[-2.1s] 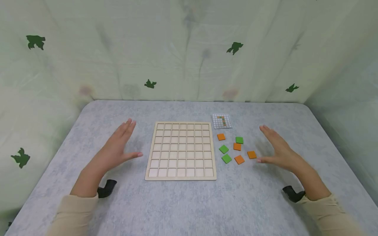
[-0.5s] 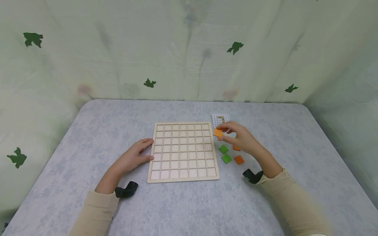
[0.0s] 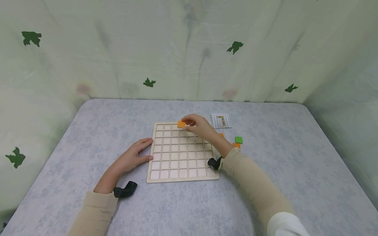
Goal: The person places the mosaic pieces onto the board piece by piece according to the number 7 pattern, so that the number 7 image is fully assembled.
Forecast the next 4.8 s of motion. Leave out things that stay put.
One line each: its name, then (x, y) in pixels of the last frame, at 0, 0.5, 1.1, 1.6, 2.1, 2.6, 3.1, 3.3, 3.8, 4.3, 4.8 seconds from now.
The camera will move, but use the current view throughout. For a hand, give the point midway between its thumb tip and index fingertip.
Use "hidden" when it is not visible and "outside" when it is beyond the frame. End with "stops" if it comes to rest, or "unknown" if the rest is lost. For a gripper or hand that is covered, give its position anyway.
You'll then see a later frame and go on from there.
orange mosaic tile: (181, 124) (177, 132) stops
green mosaic tile: (239, 140) (239, 140) (239, 140) (239, 140) (239, 140) (239, 140) (223, 123) (207, 118) (184, 125) (183, 133) (183, 133)
right hand: (177, 125) (172, 132) (170, 132) (197, 124) (229, 135) (233, 139) (217, 123) (202, 119) (180, 125) (177, 132) (187, 124)

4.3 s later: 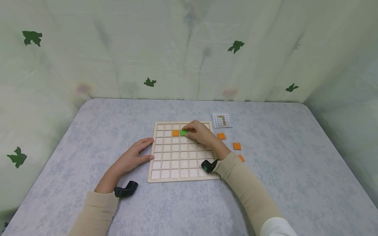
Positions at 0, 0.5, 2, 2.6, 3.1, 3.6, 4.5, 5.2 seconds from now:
orange mosaic tile: (221, 136) hidden (204, 127) (192, 132) stops
green mosaic tile: (224, 149) (224, 149) (224, 149) (224, 149) (224, 149) (224, 149) (212, 135) (193, 137)
right hand: (178, 132) (188, 124) (198, 127) (185, 132) (194, 127) (218, 142) (207, 136) (187, 137)

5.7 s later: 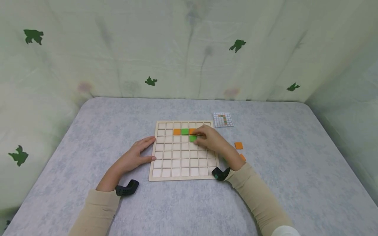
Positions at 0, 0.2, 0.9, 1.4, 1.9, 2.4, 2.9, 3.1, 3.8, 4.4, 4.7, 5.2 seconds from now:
orange mosaic tile: (239, 146) (239, 146) (239, 146) (238, 142) (206, 136) (194, 145) stops
green mosaic tile: (227, 158) (227, 158) (227, 158) (227, 158) (227, 158) (227, 158) (227, 158) (227, 158) (227, 158) (227, 154) (215, 146) (195, 153)
right hand: (187, 137) (192, 131) (229, 143) (230, 143) (201, 137) (188, 144) (189, 144) (198, 139) (220, 158) (219, 155) (208, 148) (189, 153)

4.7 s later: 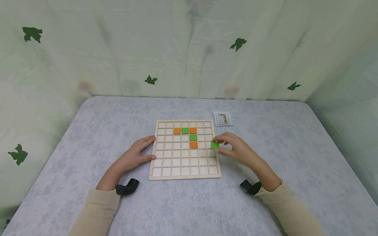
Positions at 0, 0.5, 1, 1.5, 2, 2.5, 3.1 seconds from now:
green mosaic tile: (215, 145) (195, 152) stops
orange mosaic tile: (241, 158) (241, 158) (241, 158) (241, 158) (241, 158) (237, 152) (202, 155)
right hand: (208, 147) (189, 153) (187, 153) (208, 146) (232, 158) (229, 153) (196, 156)

